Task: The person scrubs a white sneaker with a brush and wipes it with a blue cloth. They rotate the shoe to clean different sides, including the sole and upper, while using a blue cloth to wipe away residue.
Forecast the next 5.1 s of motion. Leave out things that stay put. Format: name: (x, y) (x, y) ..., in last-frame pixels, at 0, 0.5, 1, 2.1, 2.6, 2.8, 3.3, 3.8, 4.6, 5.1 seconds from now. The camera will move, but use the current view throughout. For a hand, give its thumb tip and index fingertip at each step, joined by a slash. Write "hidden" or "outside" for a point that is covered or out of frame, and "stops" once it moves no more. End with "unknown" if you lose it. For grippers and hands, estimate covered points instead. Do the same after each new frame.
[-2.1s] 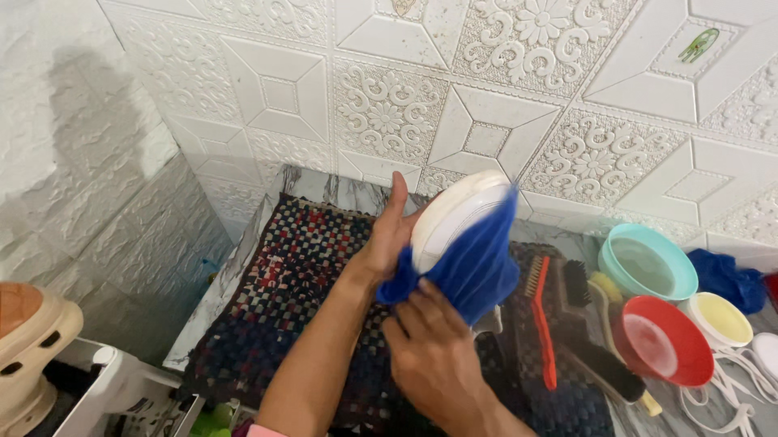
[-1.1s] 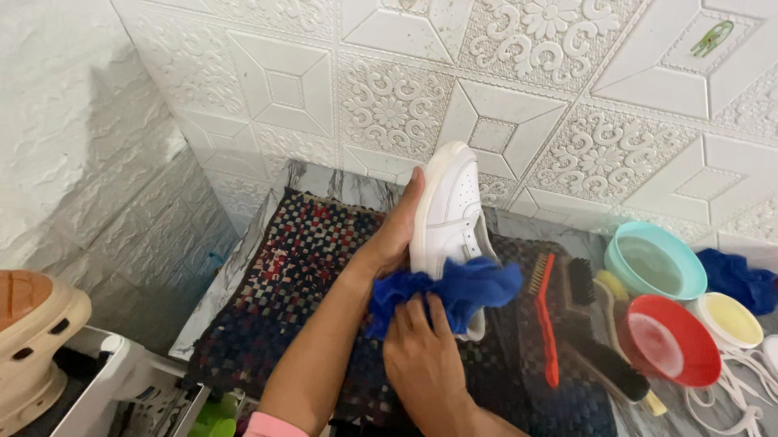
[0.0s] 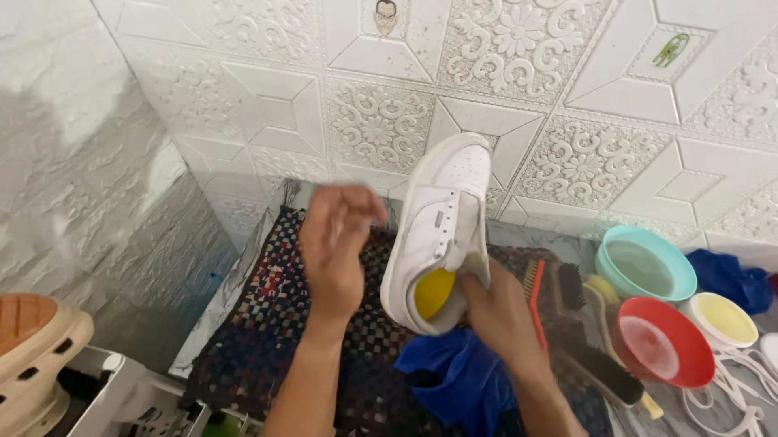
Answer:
white sneaker: (438, 233) (480, 213) (528, 248) (447, 243) (458, 256) (462, 253) (459, 241) (446, 276) (447, 273) (453, 274)
slim black scrubbing brush: hidden hidden hidden (530, 283) (693, 356) (696, 359) (730, 364) (610, 267) (561, 290) (552, 302)
left hand: (366, 220)/(371, 206) (435, 261)/(454, 243) (426, 218)/(520, 238) (429, 282)/(424, 281) (460, 269)/(455, 246) (464, 266)/(461, 246) (489, 287)/(491, 267) (489, 306)/(465, 272) (481, 296)/(489, 289) (486, 292)/(483, 297)
right hand: (461, 284)/(459, 282) (449, 304)/(489, 258) (507, 307)/(535, 291) (535, 305)/(541, 307) (717, 379)/(706, 391) (702, 386)/(704, 380) (752, 395)/(748, 379) (589, 258)/(605, 292) (522, 301)/(547, 313) (530, 305)/(527, 308)

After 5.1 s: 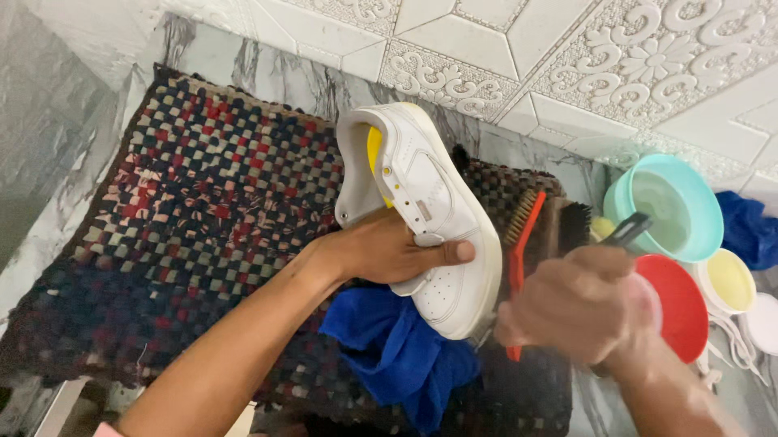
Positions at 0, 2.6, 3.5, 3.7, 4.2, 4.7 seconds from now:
white sneaker: (423, 216) (423, 217) (423, 218) (413, 225) (379, 201) (424, 256)
slim black scrubbing brush: (562, 279) (549, 303) (712, 339) (751, 347) (763, 357) (737, 261)
left hand: (469, 258)/(460, 250) (464, 263)/(459, 255) (432, 289)/(445, 255) (421, 344)/(427, 245) (379, 278)/(379, 217) (413, 258)/(388, 207)
right hand: (525, 273)/(524, 285) (618, 306)/(614, 307) (653, 309)/(657, 317) (710, 324)/(717, 334) (723, 329)/(725, 343) (760, 245)/(721, 292)

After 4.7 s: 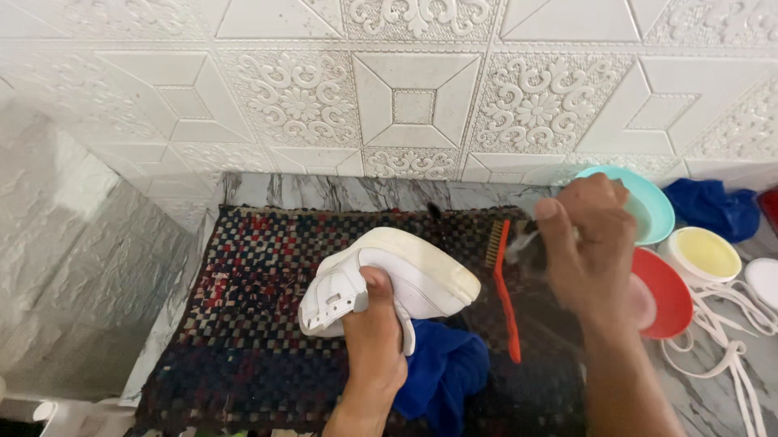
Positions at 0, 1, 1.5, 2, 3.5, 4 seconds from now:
white sneaker: (391, 279) (402, 269) (403, 279) (409, 281) (427, 299) (415, 294)
slim black scrubbing brush: (553, 225) (522, 208) (547, 188) (543, 210) (556, 177) (510, 230)
left hand: (375, 277)/(366, 255) (386, 254)/(383, 241) (388, 252)/(398, 243) (398, 262)/(394, 248) (423, 271)/(420, 255) (422, 273)/(422, 255)
right hand: (547, 211)/(565, 247) (505, 212)/(540, 252) (513, 193)/(541, 234) (511, 195)/(551, 232) (498, 190)/(539, 227) (491, 205)/(533, 239)

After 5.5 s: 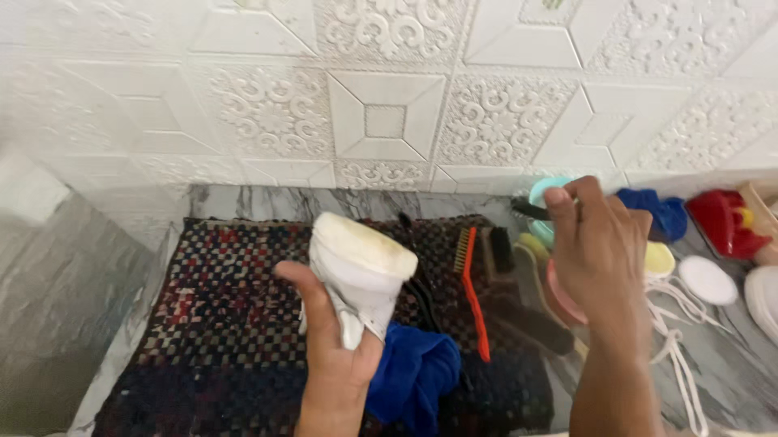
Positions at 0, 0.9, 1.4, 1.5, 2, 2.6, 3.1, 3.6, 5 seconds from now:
white sneaker: (359, 273) (371, 269) (379, 247) (380, 245) (376, 240) (386, 255) (379, 251) (404, 262) (370, 251)
slim black scrubbing brush: (565, 218) (516, 233) (447, 214) (456, 229) (451, 250) (459, 256) (542, 251) (502, 226) (530, 220)
left hand: (308, 284)/(333, 233) (372, 268)/(372, 230) (385, 228)/(396, 195) (396, 222)/(406, 196) (390, 220)/(407, 204) (395, 228)/(410, 208) (378, 228)/(399, 216) (407, 215)/(432, 245) (422, 236)/(421, 210)
right hand: (558, 204)/(574, 244) (521, 250)/(507, 228) (463, 248)/(444, 202) (471, 262)/(457, 222) (478, 281)/(466, 244) (475, 285)/(462, 245) (526, 261)/(531, 234) (456, 275)/(465, 202) (496, 212)/(510, 248)

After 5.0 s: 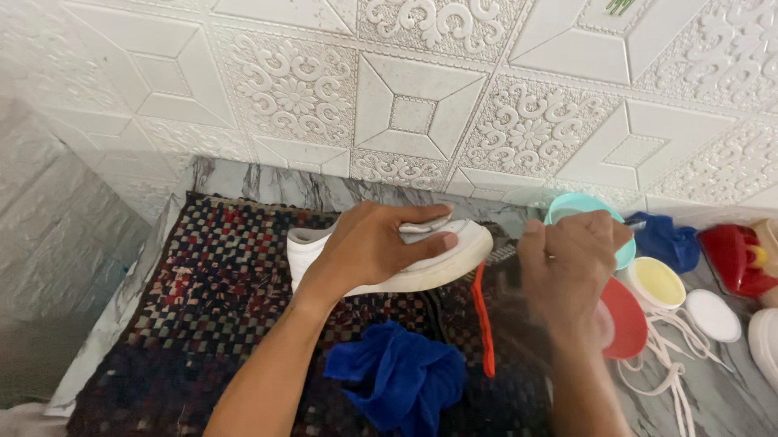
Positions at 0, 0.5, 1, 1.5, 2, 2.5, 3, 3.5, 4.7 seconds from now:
white sneaker: (395, 255) (395, 258) (394, 262) (393, 268) (389, 274) (409, 259) (415, 229) (433, 234) (415, 236)
slim black scrubbing brush: (565, 240) (555, 256) (556, 243) (518, 268) (523, 258) (531, 228) (644, 317) (600, 290) (544, 207)
left hand: (454, 247)/(453, 217) (456, 257)/(456, 233) (449, 274)/(454, 246) (441, 280)/(448, 249) (432, 292)/(429, 253) (438, 309)/(425, 200) (450, 244)/(434, 191) (469, 242)/(451, 202) (501, 259)/(454, 212)
right hand: (530, 227)/(539, 266) (526, 246)/(539, 266) (534, 234)/(550, 252) (512, 242)/(530, 261) (526, 220)/(537, 261) (461, 313)/(488, 252) (652, 322)/(641, 328) (599, 310)/(593, 282) (513, 194)/(531, 244)

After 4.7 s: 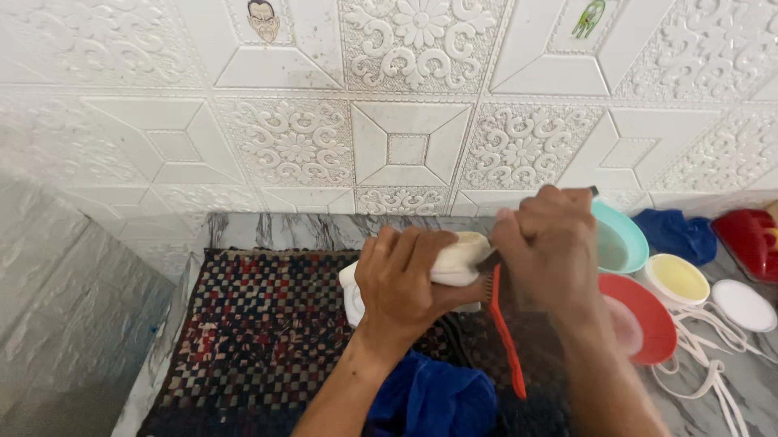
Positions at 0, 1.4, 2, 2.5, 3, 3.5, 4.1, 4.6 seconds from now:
white sneaker: (419, 273) (417, 284) (420, 283) (425, 289) (432, 288) (435, 289) (436, 285) (444, 292)
slim black scrubbing brush: (537, 228) (546, 213) (539, 186) (561, 178) (568, 185) (569, 195) (567, 208) (549, 205)
left hand: (504, 285)/(452, 246) (510, 298)/(444, 232) (511, 296)/(443, 228) (503, 292)/(440, 233) (497, 296)/(432, 231) (496, 304)/(429, 230) (492, 305)/(425, 234) (501, 319)/(436, 234)
right hand: (506, 220)/(532, 265) (509, 204)/(535, 247) (498, 203)/(530, 237) (505, 193)/(534, 232) (512, 185)/(538, 229) (511, 196)/(547, 241) (543, 189)/(571, 242) (510, 196)/(542, 240)

